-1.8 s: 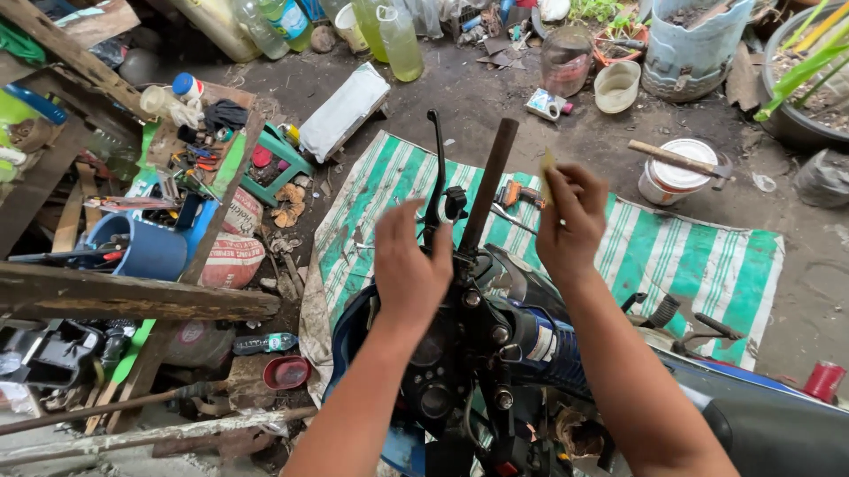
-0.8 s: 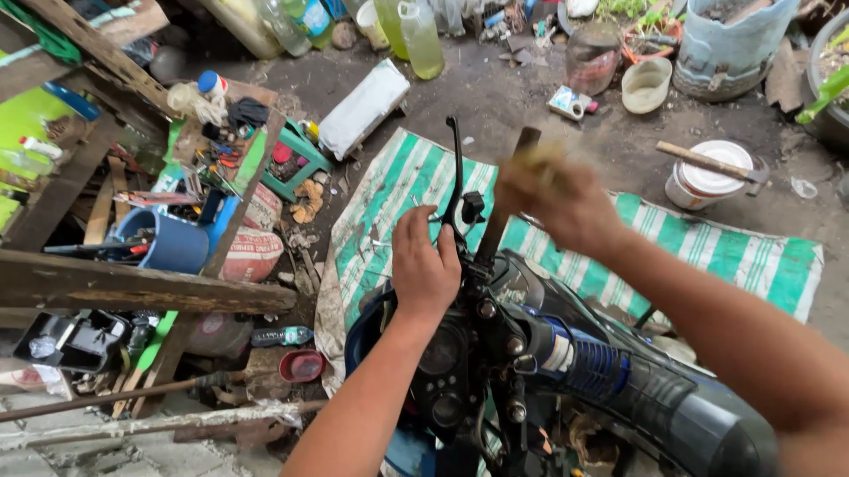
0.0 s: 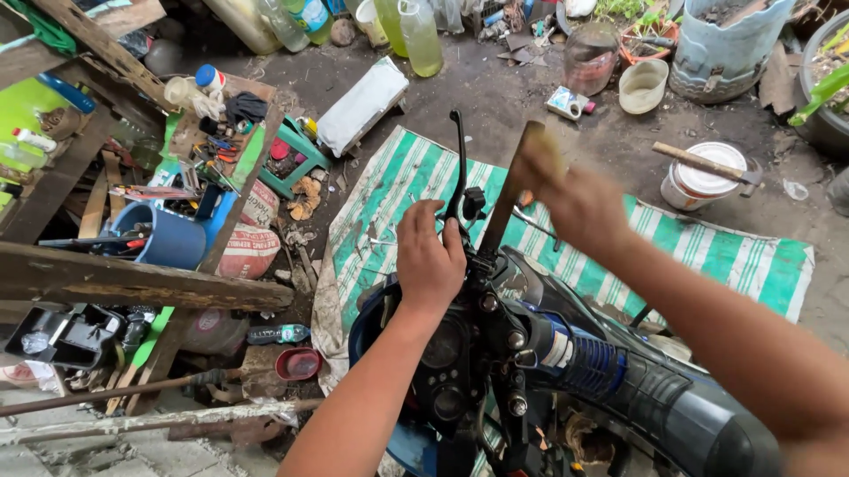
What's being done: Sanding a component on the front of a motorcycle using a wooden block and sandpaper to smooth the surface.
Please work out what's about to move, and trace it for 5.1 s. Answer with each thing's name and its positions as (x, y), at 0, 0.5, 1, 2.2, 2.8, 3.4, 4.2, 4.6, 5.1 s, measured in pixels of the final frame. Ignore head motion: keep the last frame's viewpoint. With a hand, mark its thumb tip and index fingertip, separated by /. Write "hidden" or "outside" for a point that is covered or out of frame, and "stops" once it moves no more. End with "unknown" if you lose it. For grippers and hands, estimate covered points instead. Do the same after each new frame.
large brown sandpaper sheet: (541, 152) (517, 200) (519, 244) (518, 199) (520, 207) (528, 204) (538, 185) (551, 204) (560, 215)
right hand: (559, 184)/(526, 166) (526, 234)/(486, 210) (518, 257)/(522, 232) (511, 195)/(527, 158) (533, 214)/(536, 202) (541, 196)/(534, 179) (535, 188)/(517, 185) (550, 217)/(546, 203) (569, 225)/(569, 209)

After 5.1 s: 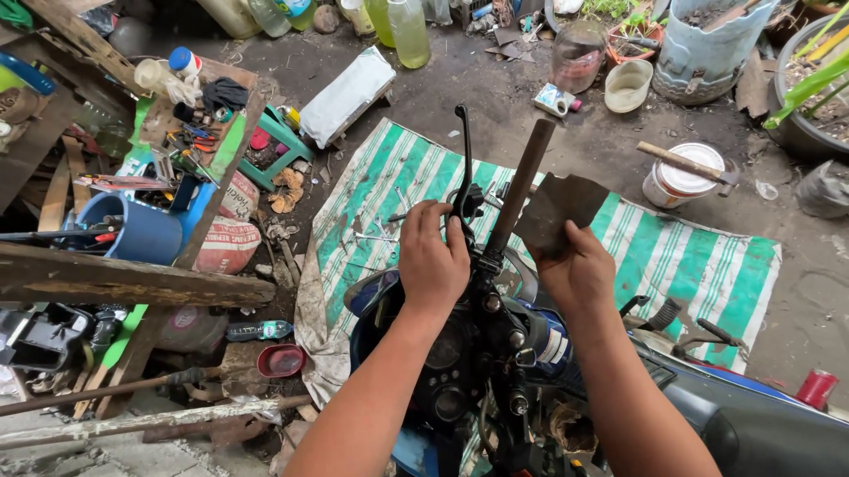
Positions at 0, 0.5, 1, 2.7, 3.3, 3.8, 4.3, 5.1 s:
large brown sandpaper sheet: (560, 212) (546, 193) (561, 159) (287, 371) (263, 318) (245, 230) (204, 152) (189, 132)
left hand: (449, 218)/(447, 207) (450, 218)/(448, 208) (457, 221)/(454, 213) (272, 351)/(330, 307) (261, 308)/(272, 300) (248, 243)/(250, 245) (211, 172)/(210, 173) (327, 197)/(326, 199)
right hand: (569, 222)/(569, 206) (540, 199)/(541, 179) (552, 172)/(550, 158) unknown

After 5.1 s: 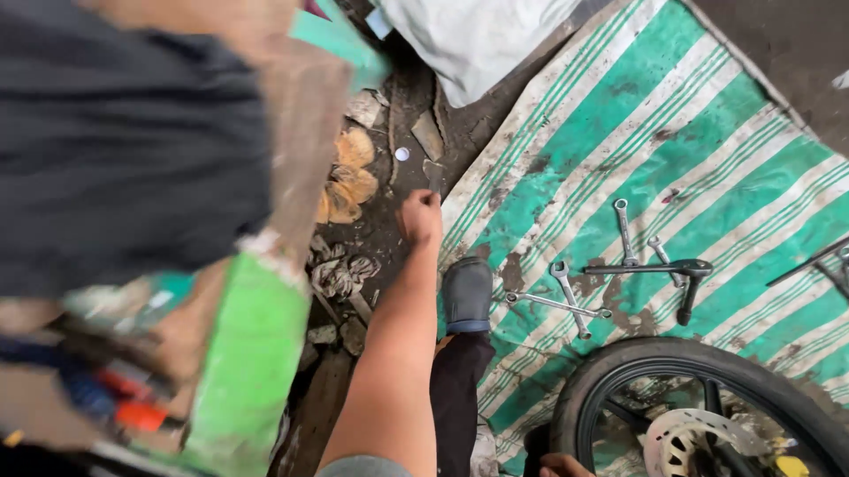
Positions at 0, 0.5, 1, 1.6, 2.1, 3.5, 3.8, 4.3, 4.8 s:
narrow tan sandpaper strip: (432, 176) (428, 180) (447, 209) outside outside (581, 467) (556, 399) (546, 422) (551, 430)
left hand: (435, 195)/(431, 194) (434, 197)/(425, 194) (449, 224)/(441, 216) outside outside (460, 303)/(453, 293) (471, 201)/(449, 172) (464, 179)/(445, 161) (458, 198)/(435, 177)

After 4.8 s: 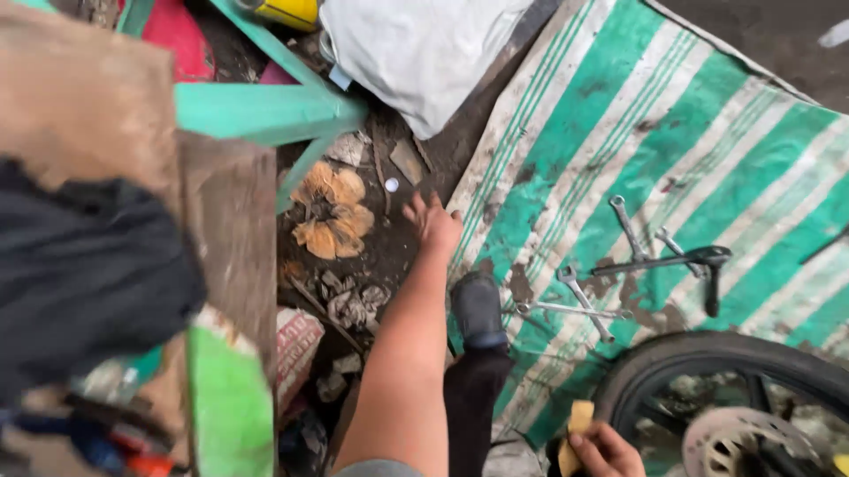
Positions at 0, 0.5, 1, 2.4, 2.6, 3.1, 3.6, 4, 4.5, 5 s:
folded grey-brown sandpaper piece: (407, 162) (407, 162) (486, 292) outside outside hidden hidden hidden outside outside
left hand: (455, 210)/(432, 193) (443, 196)/(412, 177) (476, 332)/(460, 282) outside outside unknown
right hand: (572, 436)/(577, 444) (554, 445)/(556, 439) outside outside outside unknown

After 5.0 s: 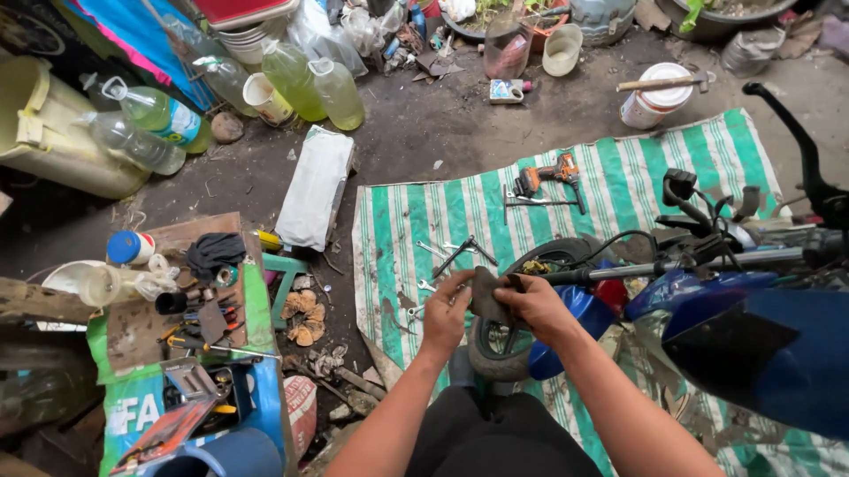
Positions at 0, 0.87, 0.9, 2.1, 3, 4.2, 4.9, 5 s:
narrow tan sandpaper strip: hidden (603, 310) (609, 312) hidden hidden hidden outside outside
folded grey-brown sandpaper piece: (490, 295) (539, 297) (546, 298) (649, 355) (708, 455) outside outside outside
left hand: (464, 290)/(473, 270) (524, 295)/(523, 281) (529, 295)/(530, 282) (624, 354)/(606, 333) (697, 476)/(659, 475) outside outside outside
right hand: (490, 291)/(491, 288) (588, 312)/(572, 311) (593, 310)/(576, 310) (682, 385)/(687, 381) (782, 476)/(695, 404) outside outside outside

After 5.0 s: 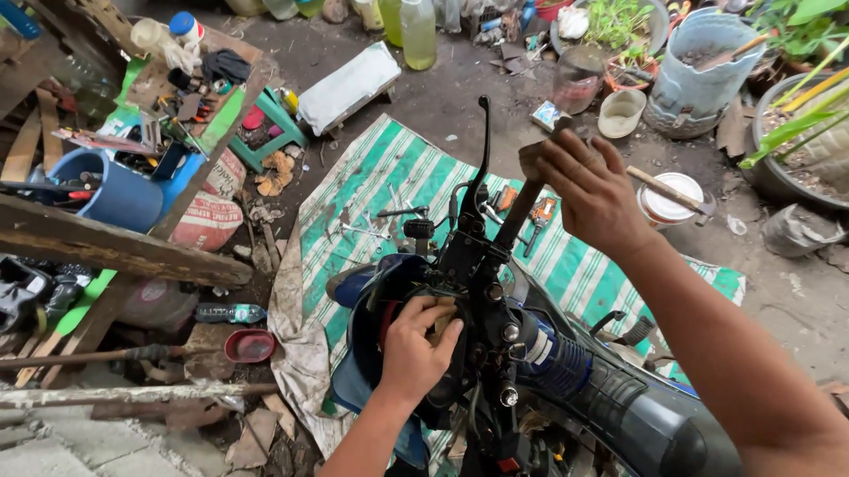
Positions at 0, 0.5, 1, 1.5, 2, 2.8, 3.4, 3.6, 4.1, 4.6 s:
narrow tan sandpaper strip: (442, 319) (438, 314) (438, 313) (440, 290) (413, 162) (417, 165) stops
folded grey-brown sandpaper piece: (536, 159) (542, 136) (501, 211) (523, 175) (543, 126) (527, 156) (533, 194) (530, 190) (560, 135) (526, 190)
left hand: (458, 322)/(456, 309) (453, 321)/(451, 309) (452, 320)/(451, 305) (454, 303)/(452, 286) (439, 181)/(417, 163) (441, 183)/(423, 170) stops
right hand: (558, 182)/(535, 162) (575, 182)/(549, 129) (520, 248)/(503, 213) (557, 206)/(526, 167) (558, 171)/(548, 121) (540, 207)/(534, 151) (506, 266)/(523, 189) (506, 248)/(516, 180) (557, 139)/(548, 133) (522, 199)/(501, 210)

